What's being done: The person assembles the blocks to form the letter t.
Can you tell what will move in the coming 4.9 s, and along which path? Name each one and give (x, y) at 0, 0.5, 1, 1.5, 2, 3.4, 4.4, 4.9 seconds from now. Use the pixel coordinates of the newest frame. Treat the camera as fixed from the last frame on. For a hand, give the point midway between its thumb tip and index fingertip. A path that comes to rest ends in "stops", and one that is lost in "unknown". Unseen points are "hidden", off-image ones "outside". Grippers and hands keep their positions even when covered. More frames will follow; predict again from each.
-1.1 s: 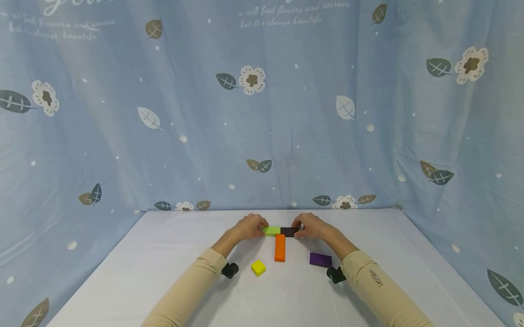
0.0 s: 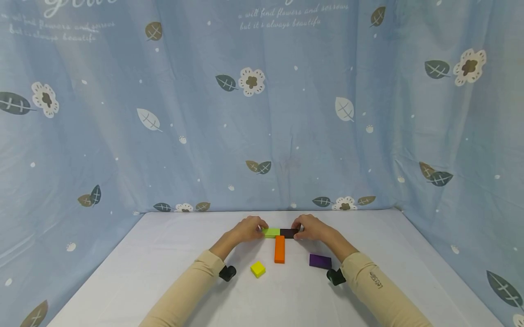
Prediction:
left hand: (263, 235) (269, 235) (277, 245) stops
right hand: (292, 236) (292, 236) (292, 236) (292, 236) (292, 236) (309, 223) stops

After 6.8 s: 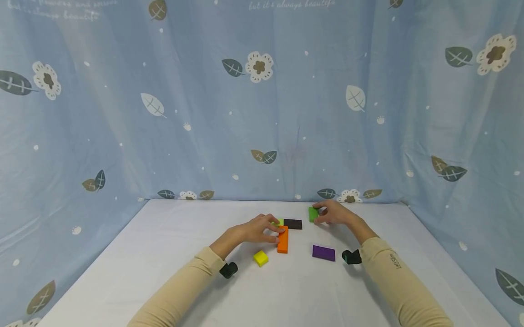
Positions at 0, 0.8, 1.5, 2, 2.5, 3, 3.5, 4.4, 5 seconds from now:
green rectangular block: (314, 214) (314, 214) (312, 211) (312, 210) (308, 207) (304, 204) (302, 205) (295, 208) (290, 211)
right hand: (313, 216) (313, 214) (311, 211) (311, 210) (307, 208) (304, 206) (301, 206) (293, 210) (287, 213)

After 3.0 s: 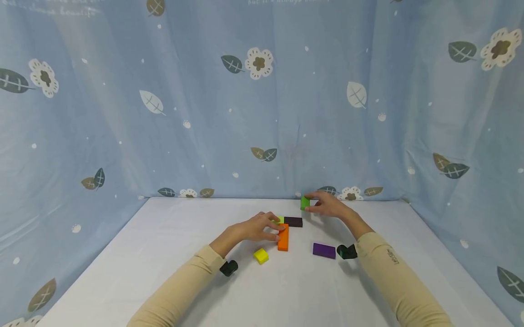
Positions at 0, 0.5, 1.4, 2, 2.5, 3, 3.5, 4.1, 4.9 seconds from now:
green rectangular block: (305, 203) (302, 203) (295, 206) (290, 209) (288, 210) (286, 211) stops
right hand: (305, 204) (301, 204) (293, 208) (287, 211) (285, 212) stops

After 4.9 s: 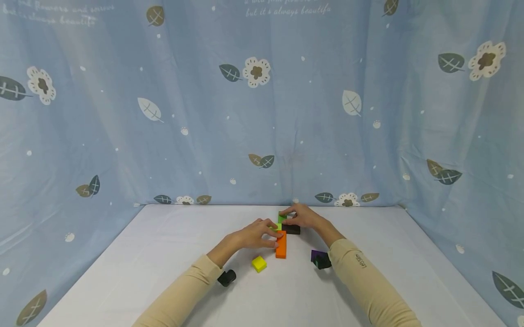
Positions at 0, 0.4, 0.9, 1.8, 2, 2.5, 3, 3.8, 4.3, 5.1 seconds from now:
right hand: (280, 220) (280, 221) (280, 221) (283, 219) (285, 219) (290, 231) (284, 251) (268, 267) (262, 267) (259, 266)

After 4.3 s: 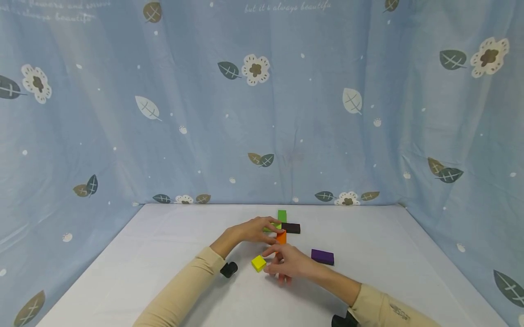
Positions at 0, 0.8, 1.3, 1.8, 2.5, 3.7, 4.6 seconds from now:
small yellow block: (259, 263) (259, 264) (259, 265) (258, 266) (259, 267) (269, 263) (274, 261)
right hand: (262, 267) (259, 265) (258, 267) (259, 268) (260, 269) (270, 266) (276, 265)

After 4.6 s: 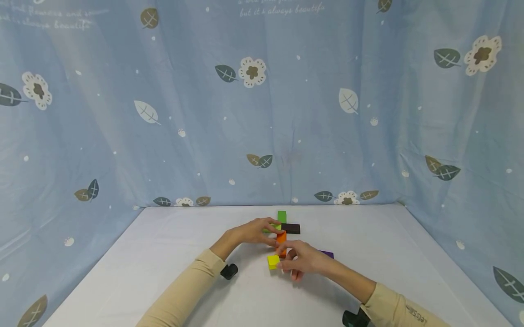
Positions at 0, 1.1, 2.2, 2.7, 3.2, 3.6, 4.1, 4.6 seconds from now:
right hand: (275, 265) (282, 266) (285, 270) (284, 272) (284, 271) (284, 266) (284, 270) (284, 271)

